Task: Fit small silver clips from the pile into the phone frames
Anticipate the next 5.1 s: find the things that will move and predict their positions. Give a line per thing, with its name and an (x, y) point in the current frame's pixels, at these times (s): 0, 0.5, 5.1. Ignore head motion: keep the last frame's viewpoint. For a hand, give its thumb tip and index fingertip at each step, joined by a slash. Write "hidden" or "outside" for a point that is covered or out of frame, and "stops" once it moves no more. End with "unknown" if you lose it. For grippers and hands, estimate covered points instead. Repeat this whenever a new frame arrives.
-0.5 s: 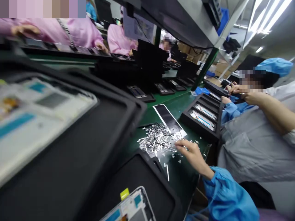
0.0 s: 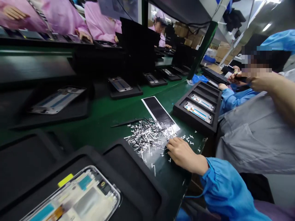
black tray with phone frame: hidden (120, 179) (46, 208)

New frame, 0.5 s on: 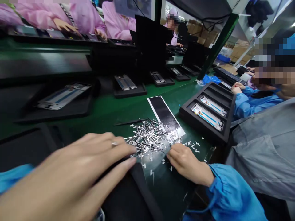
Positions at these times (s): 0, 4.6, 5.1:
black tray with phone frame: (108, 196) outside outside

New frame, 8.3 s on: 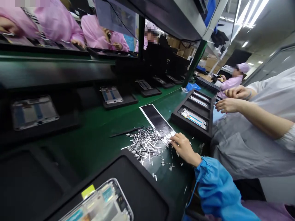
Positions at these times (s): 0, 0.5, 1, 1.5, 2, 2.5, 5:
black tray with phone frame: (106, 196) (110, 198) (118, 201) (109, 162) stops
small silver clip: hidden hidden (165, 138) (169, 132) (170, 141) (174, 157) hidden
right hand: (168, 142)/(169, 140) (158, 141)/(158, 138) (163, 137)/(164, 139) (174, 130)/(173, 126) (175, 141)/(174, 145) (177, 153)/(177, 159) outside

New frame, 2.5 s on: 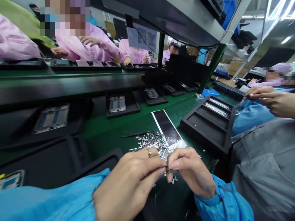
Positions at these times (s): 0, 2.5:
left hand: (167, 166)/(172, 183) outside
right hand: (171, 166)/(170, 173) outside

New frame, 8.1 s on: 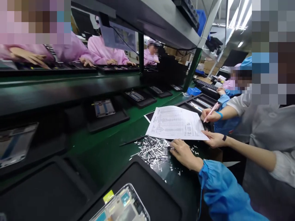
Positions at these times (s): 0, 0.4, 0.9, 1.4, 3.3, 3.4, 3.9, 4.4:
black tray with phone frame: (129, 198) (129, 198) (129, 198) (129, 198) outside outside outside outside
small silver clip: hidden hidden hidden (172, 152) outside outside hidden hidden
right hand: (167, 148)/(168, 144) (166, 146)/(164, 144) (166, 142)/(164, 141) (175, 150)/(176, 155) (189, 155)/(185, 156) (184, 171)/(174, 171) unknown

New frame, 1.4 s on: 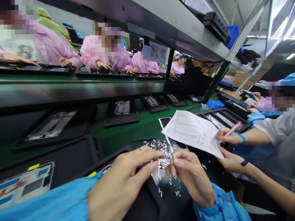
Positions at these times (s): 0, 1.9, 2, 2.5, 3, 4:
black tray with phone frame: (115, 187) outside outside (94, 214) stops
small silver clip: (170, 161) (61, 192) (50, 195) hidden hidden hidden
left hand: (153, 165)/(160, 155) (46, 200)/(50, 210) (44, 195)/(51, 206) (81, 202)/outside (88, 200)/outside (78, 202)/(92, 211)
right hand: (173, 160)/(173, 166) (191, 173)/(187, 173) (178, 188)/(167, 183) unknown

